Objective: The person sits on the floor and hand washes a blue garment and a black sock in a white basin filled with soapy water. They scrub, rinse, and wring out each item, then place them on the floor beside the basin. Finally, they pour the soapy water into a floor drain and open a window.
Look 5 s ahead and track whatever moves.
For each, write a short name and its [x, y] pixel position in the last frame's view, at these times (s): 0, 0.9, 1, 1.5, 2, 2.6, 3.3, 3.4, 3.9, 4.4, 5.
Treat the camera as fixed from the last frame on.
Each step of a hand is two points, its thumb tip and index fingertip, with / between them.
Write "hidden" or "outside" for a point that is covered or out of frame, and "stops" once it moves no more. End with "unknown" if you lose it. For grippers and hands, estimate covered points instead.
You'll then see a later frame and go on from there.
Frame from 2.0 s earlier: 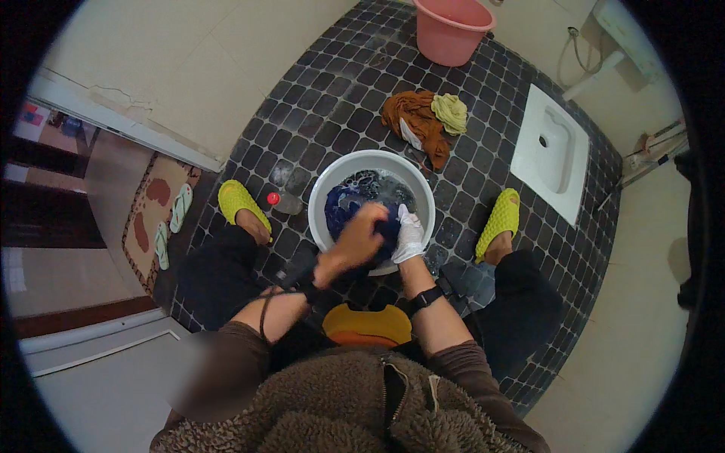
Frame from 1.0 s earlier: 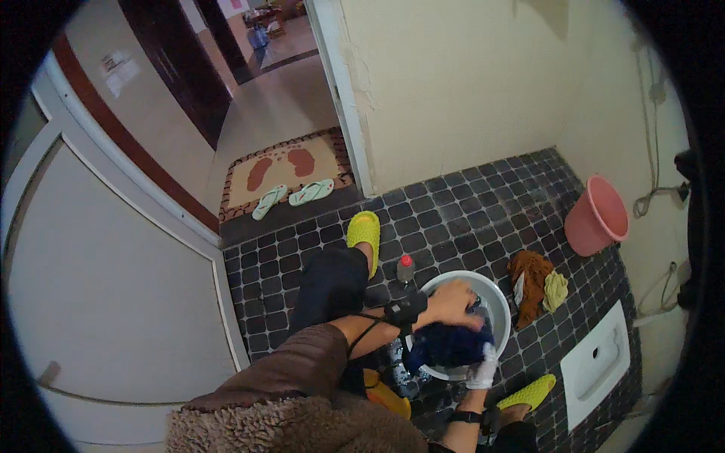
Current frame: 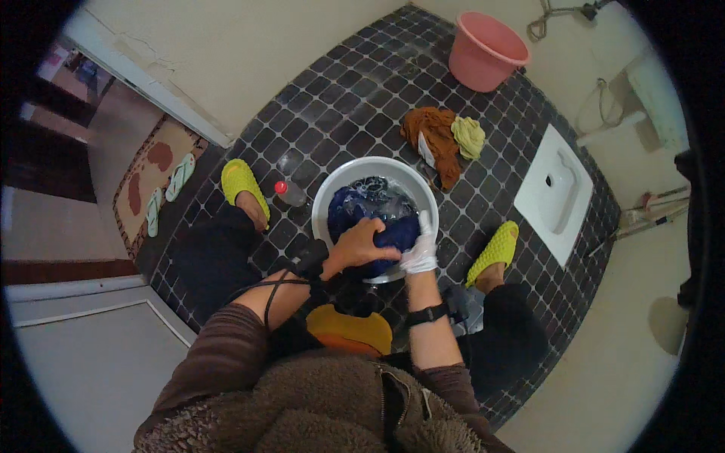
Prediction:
dark blue garment: [372, 224] [368, 228] [365, 232] [376, 227] [376, 239] [378, 231] [381, 228] [380, 225] [388, 231] [388, 242] [380, 221]
left hand: [383, 242]/[376, 230] [378, 240]/[372, 215] [376, 250]/[371, 228] [391, 252]/[387, 237] [385, 218]/[373, 217] [375, 244]/[371, 221] [386, 205]/[390, 205] [384, 205]/[389, 202] [378, 212]/[374, 207] [395, 226]/[397, 195] [376, 181]/[376, 183]
right hand: [419, 211]/[405, 208] [375, 247]/[393, 224] [372, 254]/[387, 233] [402, 227]/[386, 237] [386, 226]/[384, 226] [399, 229]/[399, 246] [397, 220]/[402, 220] [391, 227]/[403, 220] [438, 212]/[437, 207] [419, 204]/[422, 197] [417, 215]/[413, 195]

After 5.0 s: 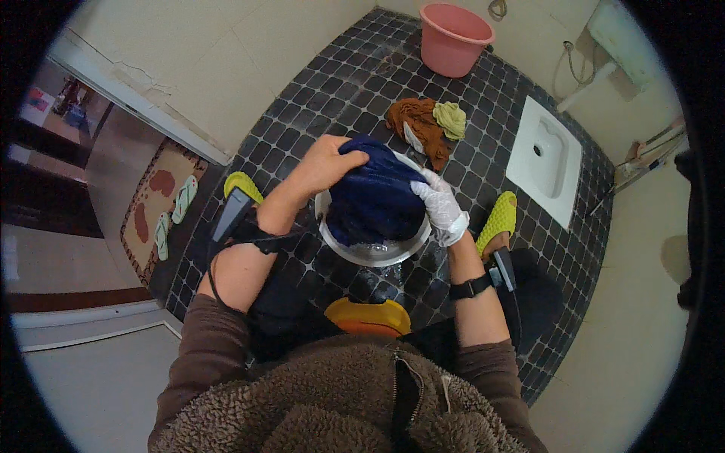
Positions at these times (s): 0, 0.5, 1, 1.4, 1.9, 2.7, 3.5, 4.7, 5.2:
dark blue garment: [376, 195] [390, 213] [366, 202] [359, 205] [358, 202] [359, 209] [368, 185] [375, 178] [386, 181]
left hand: [366, 157]/[366, 161] [386, 204]/[383, 197] [380, 213]/[380, 198] [360, 201]/[355, 189] [373, 205]/[370, 188] [374, 216]/[374, 205] [328, 134]/[337, 118] [339, 121]/[340, 125] [347, 134]/[347, 139]
right hand: [409, 185]/[402, 169] [409, 179]/[397, 176] [381, 222]/[388, 201] [349, 226]/[366, 209] [359, 224]/[370, 202] [353, 234]/[350, 226] [426, 204]/[424, 195] [454, 170]/[453, 154] [462, 154]/[452, 148]

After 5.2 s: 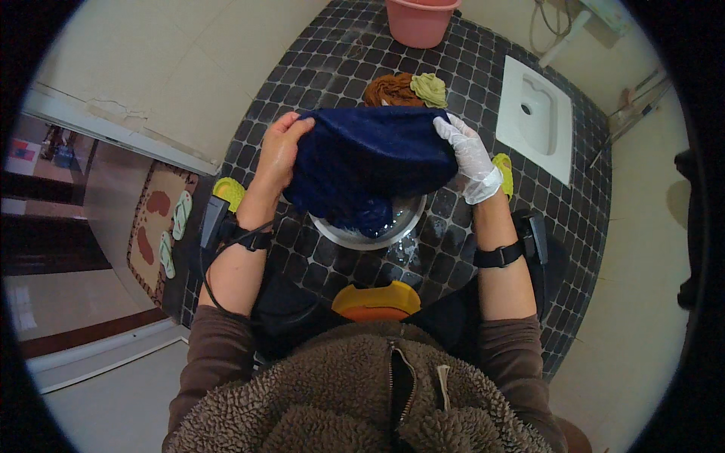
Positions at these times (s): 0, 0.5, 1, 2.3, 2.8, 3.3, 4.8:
dark blue garment: [362, 162] [380, 188] [359, 203] [393, 194] [370, 174] [381, 199] [379, 209]
left hand: [315, 122]/[317, 127] [359, 195]/[369, 178] [367, 185]/[362, 165] [373, 187]/[370, 167] [350, 140]/[360, 137] [372, 188]/[374, 182] [334, 192]/[332, 190]
right hand: [436, 121]/[426, 117] [440, 149]/[428, 143] [381, 178]/[377, 157] [400, 166]/[408, 148] [403, 167]/[394, 157] [376, 172]/[375, 174] [411, 196]/[430, 193]

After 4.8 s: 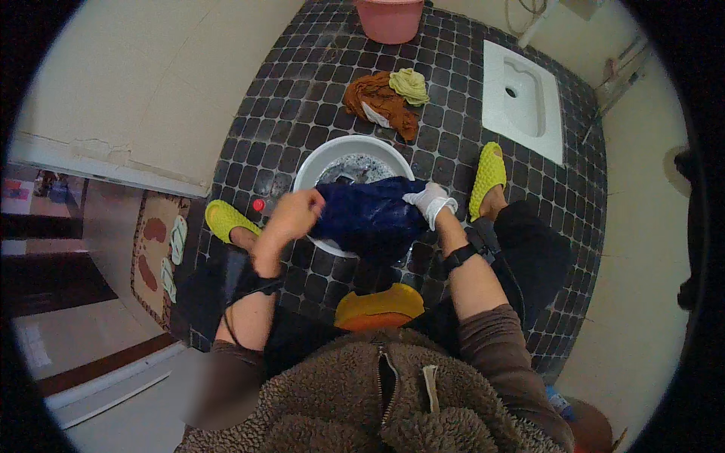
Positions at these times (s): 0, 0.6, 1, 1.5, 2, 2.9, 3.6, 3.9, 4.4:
dark blue garment: [368, 215] [285, 190] [346, 115] [359, 197] [374, 201] [342, 183] [345, 167] [361, 193] [333, 172]
left hand: [319, 205]/[318, 203] [366, 230]/[351, 173] [344, 167]/[338, 151] [366, 227]/[346, 209] [398, 230]/[393, 212] [376, 193]/[366, 174] [315, 153]/[302, 113] [351, 158]/[345, 145] [267, 106]/[276, 111]
right hand: [401, 198]/[421, 191] [265, 84]/[254, 71] [397, 14]/outside [364, 214]/[395, 197] [396, 193]/[377, 200] [392, 161]/[383, 140] [367, 118]/[370, 114] [341, 157]/[344, 143] [392, 166]/[394, 160]

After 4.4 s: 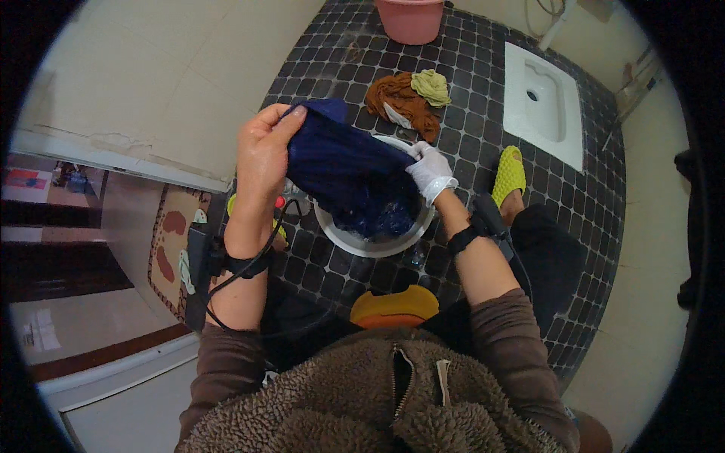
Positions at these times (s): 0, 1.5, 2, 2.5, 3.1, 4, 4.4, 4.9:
dark blue garment: [353, 172] [365, 196] [357, 182] [369, 178] [372, 197] [374, 205] [373, 203] [369, 199]
clear plastic bottle with red cap: [293, 202] [293, 202] [293, 202] [294, 206] [295, 211] [362, 181] [367, 184] [288, 165]
left hand: [290, 106]/[298, 111] [350, 168]/[351, 164] [276, 142]/[282, 142] [296, 152]/[308, 151] [311, 213]/[292, 210] [341, 189]/[356, 168] [347, 198]/[359, 172] [301, 173]/[286, 159]
right hand: [412, 168]/[415, 162] [386, 197]/[386, 181] [427, 166]/[422, 170] [451, 144]/[431, 149] [411, 183]/[402, 181] [411, 173]/[392, 170] [397, 176]/[385, 174] [397, 191]/[395, 184]

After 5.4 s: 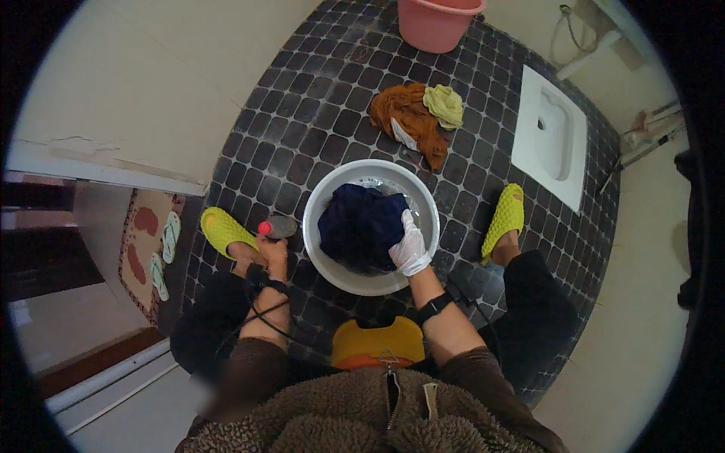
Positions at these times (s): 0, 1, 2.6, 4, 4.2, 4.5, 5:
dark blue garment: [362, 226] [387, 234] [369, 240] [363, 235] [361, 235] [367, 247] [373, 243]
left hand: [281, 239]/[265, 233] [350, 231]/[348, 214] [390, 244]/[388, 240] [400, 254]/[398, 249] [399, 248]/[388, 254] [369, 232]/[360, 238] [349, 232]/[339, 217]
right hand: [392, 226]/[390, 208] [474, 210]/[442, 202] [382, 224]/[371, 228] [387, 225]/[371, 226] [380, 224]/[357, 235] [402, 211]/[373, 216] [414, 222]/[409, 225]

